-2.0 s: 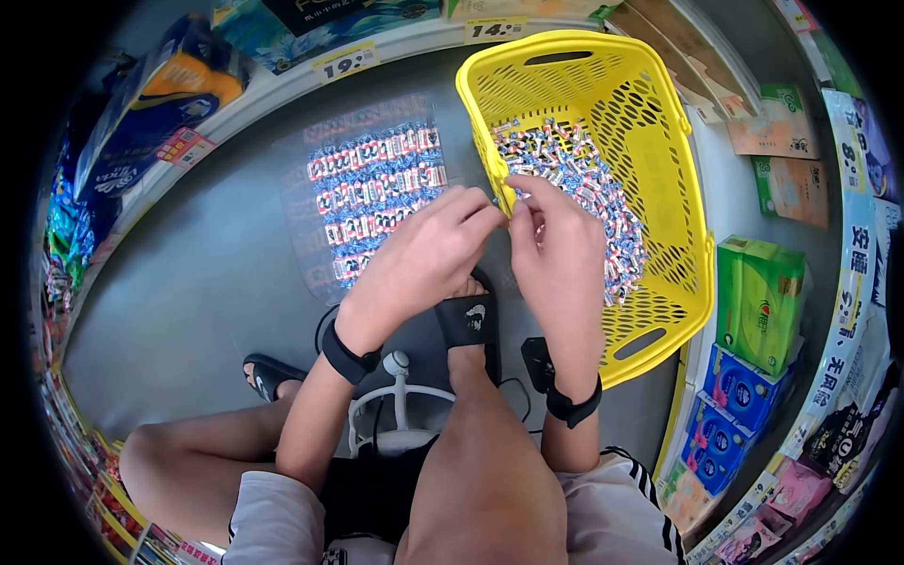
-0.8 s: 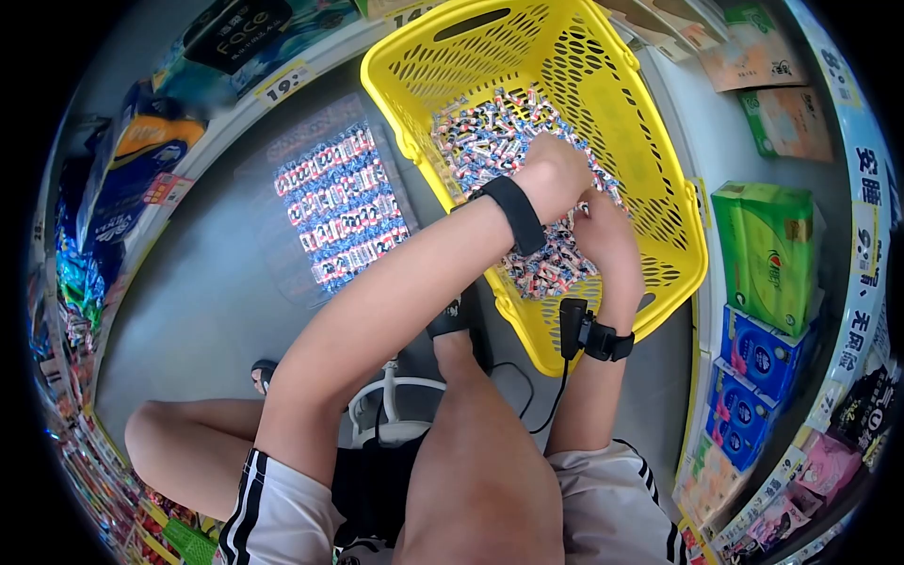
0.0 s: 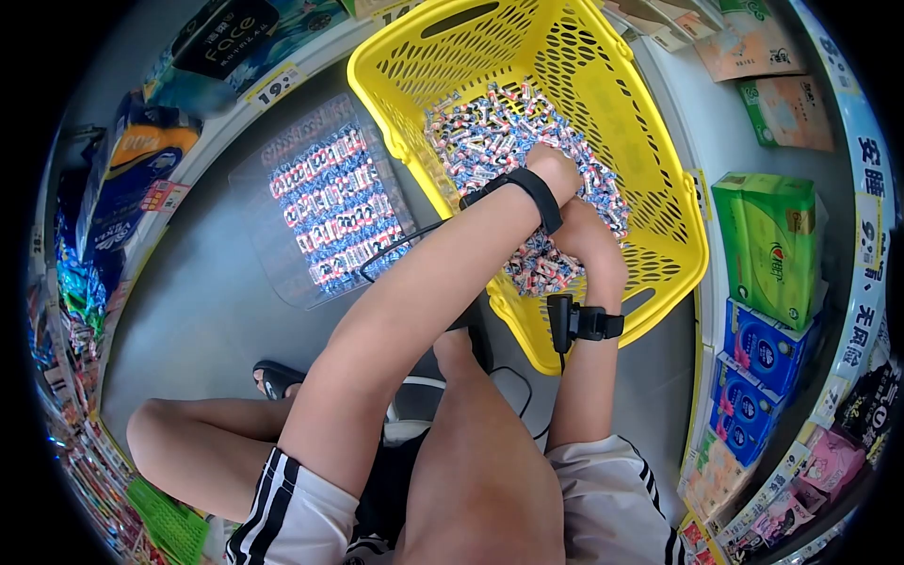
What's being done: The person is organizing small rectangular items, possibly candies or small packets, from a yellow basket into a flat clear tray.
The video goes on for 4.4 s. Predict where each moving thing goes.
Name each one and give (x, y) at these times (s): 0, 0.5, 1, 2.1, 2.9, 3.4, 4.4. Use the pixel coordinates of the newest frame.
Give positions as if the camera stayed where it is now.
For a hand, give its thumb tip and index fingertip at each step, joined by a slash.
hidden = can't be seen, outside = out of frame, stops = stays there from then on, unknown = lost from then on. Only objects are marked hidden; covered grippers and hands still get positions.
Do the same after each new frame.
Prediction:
blue and white wrapped candy: hidden hidden (585, 218) (408, 141) (313, 189) (328, 161) hidden
left hand: (555, 188)/(560, 183) (552, 194)/(556, 187) (560, 205)/(559, 200) (411, 176)/(392, 164) (309, 185)/(305, 179) (323, 158)/(325, 131) (328, 170)/(349, 134)
right hand: (558, 219)/(555, 206) (562, 219)/(561, 208) (573, 213)/(577, 199) (421, 132)/(425, 121) (327, 205)/(329, 190) (336, 174)/(334, 166) (361, 186)/(358, 145)

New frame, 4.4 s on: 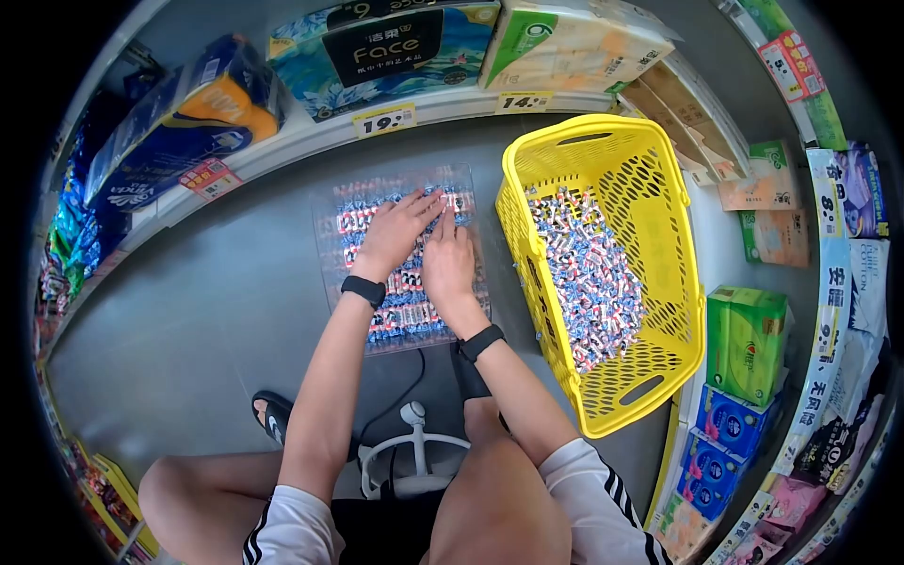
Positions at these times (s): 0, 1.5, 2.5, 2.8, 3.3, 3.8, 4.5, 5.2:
left hand: (411, 225)/(443, 198) (411, 253)/(432, 212) (411, 239)/(436, 208) (408, 238)/(438, 205) (420, 233)/(447, 201) (428, 227)/(447, 203) (419, 234)/(441, 201) (412, 253)/(422, 206)

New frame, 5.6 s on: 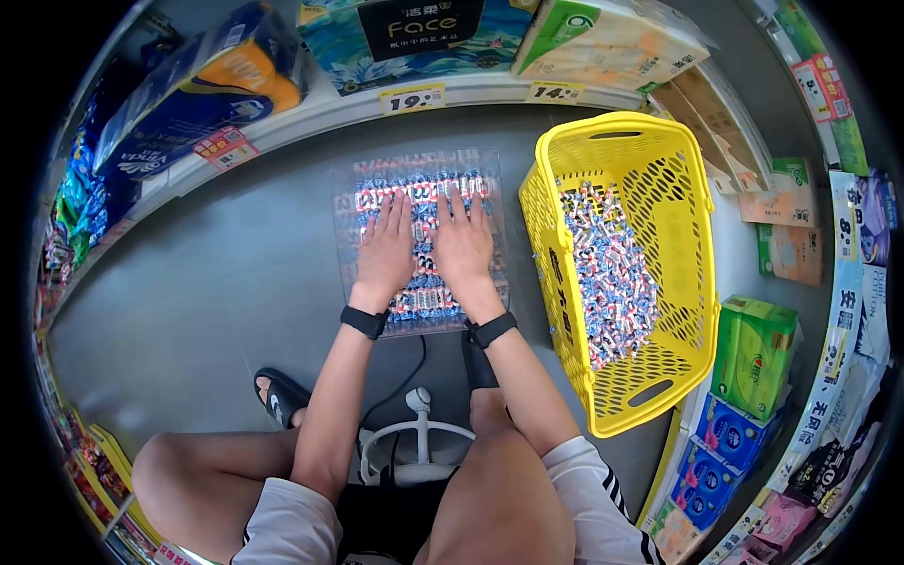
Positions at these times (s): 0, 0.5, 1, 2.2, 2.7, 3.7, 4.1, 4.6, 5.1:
left hand: (405, 240)/(405, 193) (408, 236)/(403, 192) (403, 234)/(403, 192) (618, 292)/(622, 290) (618, 279)/(619, 277) (613, 281)/(608, 271) (617, 273)/(611, 265) (623, 267)/(618, 265) (571, 256)/(585, 247)
right hand: (438, 224)/(446, 192) (438, 225)/(445, 192) (444, 222)/(448, 193) (663, 285)/(666, 262) (630, 292)/(637, 258) (608, 281)/(614, 271) (614, 281)/(619, 270) (622, 272)/(621, 265) (602, 262)/(603, 254)

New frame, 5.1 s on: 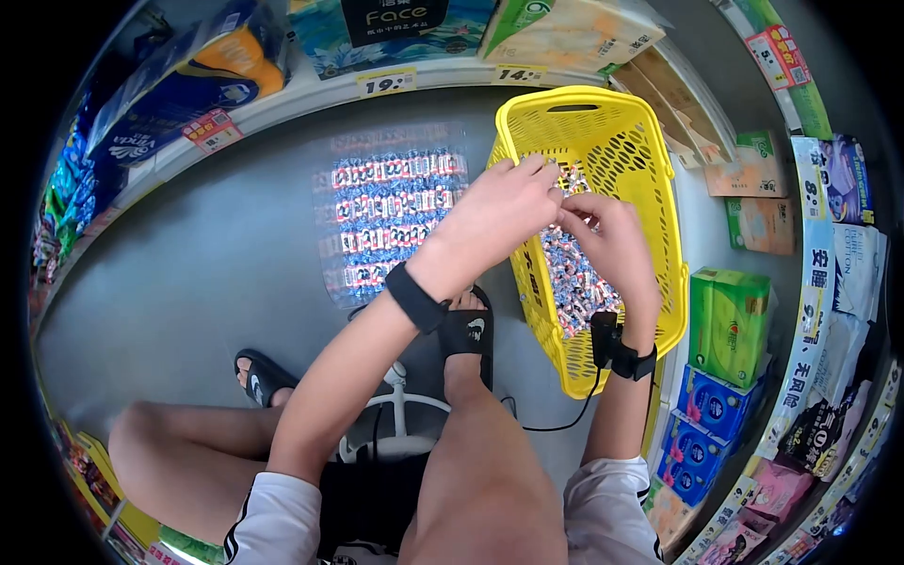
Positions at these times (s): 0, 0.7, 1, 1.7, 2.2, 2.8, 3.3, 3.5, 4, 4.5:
blue and white wrapped candy: (558, 202) (359, 191) (339, 200) (337, 210) (333, 212) hidden hidden hidden hidden hidden
left hand: (529, 206)/(542, 198) (358, 204)/(355, 190) (352, 239)/(335, 209) (362, 255)/(345, 220) (365, 254)/(345, 219) (373, 241)/(355, 211) (493, 221)/(493, 210) (570, 236)/(571, 226) (609, 259)/(608, 255) (587, 255)/(580, 248)
right hand: (559, 212)/(561, 206) (361, 191)/(366, 179) (337, 194)/(345, 174) (345, 209)/(340, 199) (345, 206)/(338, 201) (360, 219)/(346, 208) (506, 204)/(500, 189) (593, 230)/(587, 222) (616, 284)/(600, 262) (595, 282)/(579, 260)

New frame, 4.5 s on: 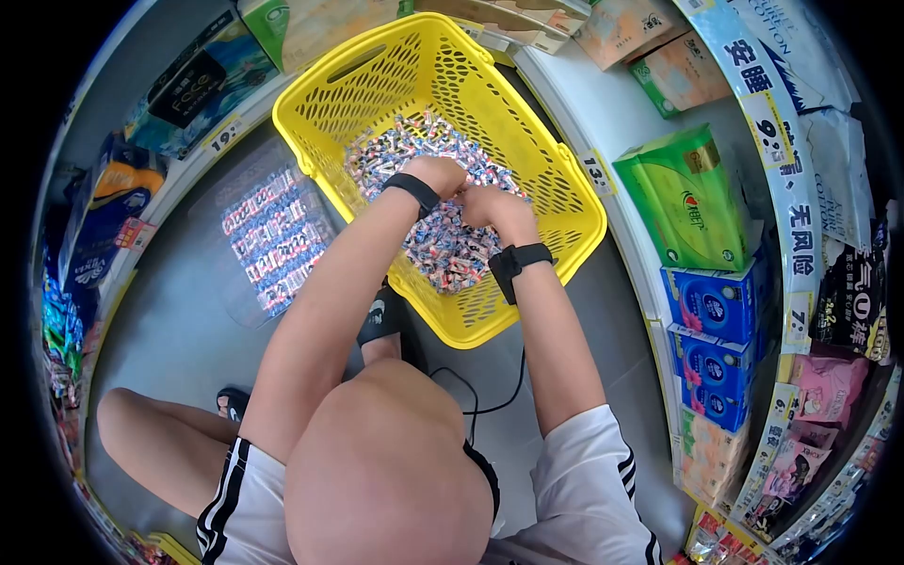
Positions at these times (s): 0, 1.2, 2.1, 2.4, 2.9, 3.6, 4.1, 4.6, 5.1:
blue and white wrapped candy: hidden (480, 180) (267, 218) (236, 237) (241, 250) stops
left hand: (452, 189)/(446, 185) (438, 188)/(446, 182) (270, 250)/(264, 226) (247, 256)/(229, 246) (246, 265)/(231, 255) (250, 273)/(232, 263) (258, 277)/(232, 261) stops
right hand: (475, 212)/(458, 198) (472, 185)/(467, 179) (275, 209)/(261, 201) (240, 232)/(235, 212) (239, 260)/(242, 245) (236, 241)/(235, 232) (240, 252)/(244, 240) (237, 246)/(240, 240) (239, 242)/(243, 238)

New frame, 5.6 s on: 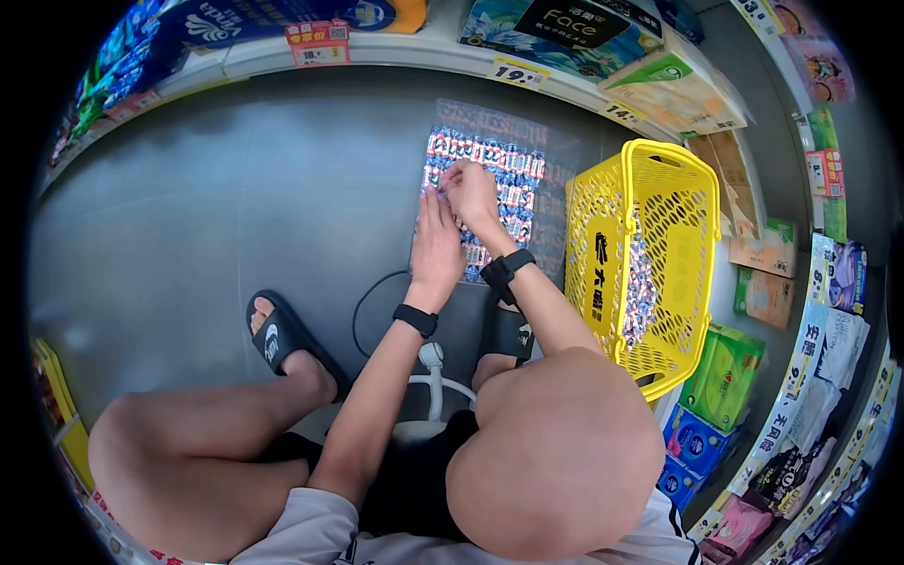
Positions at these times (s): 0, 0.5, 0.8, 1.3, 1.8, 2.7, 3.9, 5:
left hand: (449, 235)/(439, 191) (487, 241)/(492, 219) (546, 264)/(555, 251) (645, 289)/(649, 284) (640, 287)/(641, 287) (628, 288)/(632, 284) (632, 286)/(630, 283) (598, 222)/(604, 202)
right hand: (448, 177)/(449, 174) (498, 205)/(493, 199) (573, 244)/(565, 236) (668, 284)/(671, 272) (652, 299)/(656, 287) (613, 294)/(610, 287) (643, 301)/(639, 290) (604, 233)/(604, 217)

